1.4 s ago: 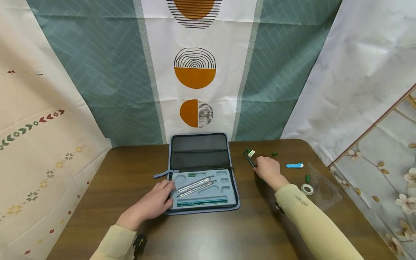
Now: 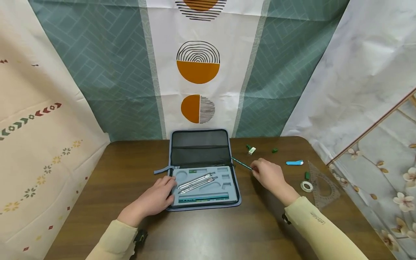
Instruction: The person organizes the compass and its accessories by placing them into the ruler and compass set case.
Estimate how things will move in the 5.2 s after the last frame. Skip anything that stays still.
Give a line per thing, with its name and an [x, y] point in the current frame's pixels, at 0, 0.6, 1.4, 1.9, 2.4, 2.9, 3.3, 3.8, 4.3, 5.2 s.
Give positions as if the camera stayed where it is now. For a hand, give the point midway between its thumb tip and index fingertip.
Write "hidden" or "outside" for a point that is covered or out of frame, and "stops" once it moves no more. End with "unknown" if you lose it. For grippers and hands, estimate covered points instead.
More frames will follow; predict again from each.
teal pencil: [248, 168] [227, 180] [218, 186] [210, 191] [204, 194] stops
right hand: [251, 171] [230, 182] [219, 188] [212, 192] [208, 194] [204, 196] stops

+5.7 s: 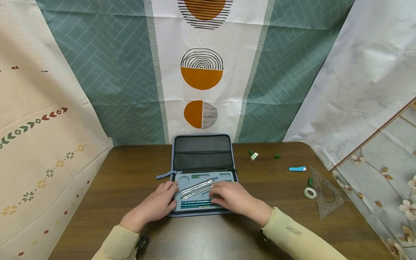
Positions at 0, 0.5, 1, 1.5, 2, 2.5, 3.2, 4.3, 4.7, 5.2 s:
right hand: [209, 201] [224, 184] [239, 170] [245, 161] [245, 155] [246, 152] [247, 152] [245, 151] [245, 151] [246, 156]

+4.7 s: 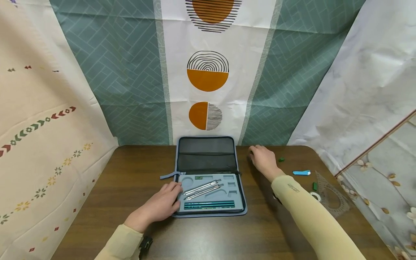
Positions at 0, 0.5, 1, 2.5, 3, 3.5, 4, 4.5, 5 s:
green angled compass attachment: [250, 156] [250, 160] [248, 166] [237, 183] [233, 191] stops
right hand: [249, 154] [250, 158] [248, 164] [237, 185] [234, 192] [233, 193] stops

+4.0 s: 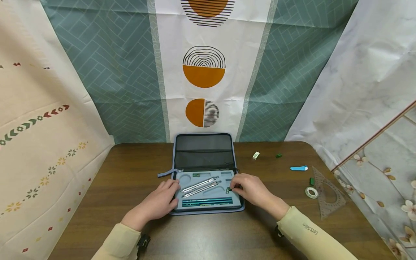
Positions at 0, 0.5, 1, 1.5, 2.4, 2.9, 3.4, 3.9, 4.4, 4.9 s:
right hand: [230, 191] [230, 192] [230, 192] [233, 182] [248, 164] [249, 159] [253, 157] [254, 157] stops

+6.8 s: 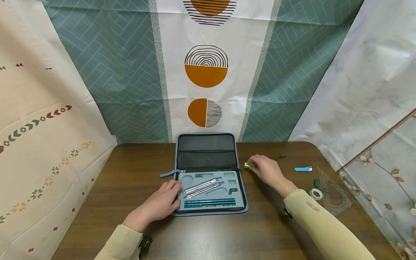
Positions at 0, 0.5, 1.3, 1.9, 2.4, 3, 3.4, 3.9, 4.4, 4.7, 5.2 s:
white and green eraser: [248, 165] [241, 169] [233, 172] [228, 173] stops
right hand: [248, 167] [240, 171] [232, 174] [228, 175] [228, 175] [228, 177] [228, 177] [228, 177] [233, 174] [248, 166] [268, 158]

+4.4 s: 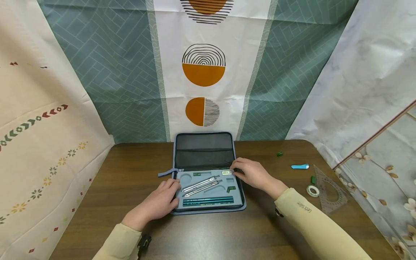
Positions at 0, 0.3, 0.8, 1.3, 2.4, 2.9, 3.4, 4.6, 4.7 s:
small green cap-shaped accessory: [280, 154] [280, 154] hidden hidden hidden [276, 156] [269, 157] [246, 166] [245, 167]
right hand: [231, 173] [245, 164] [266, 156] [273, 155] [278, 156] [276, 157] [268, 158] [246, 166] [244, 167]

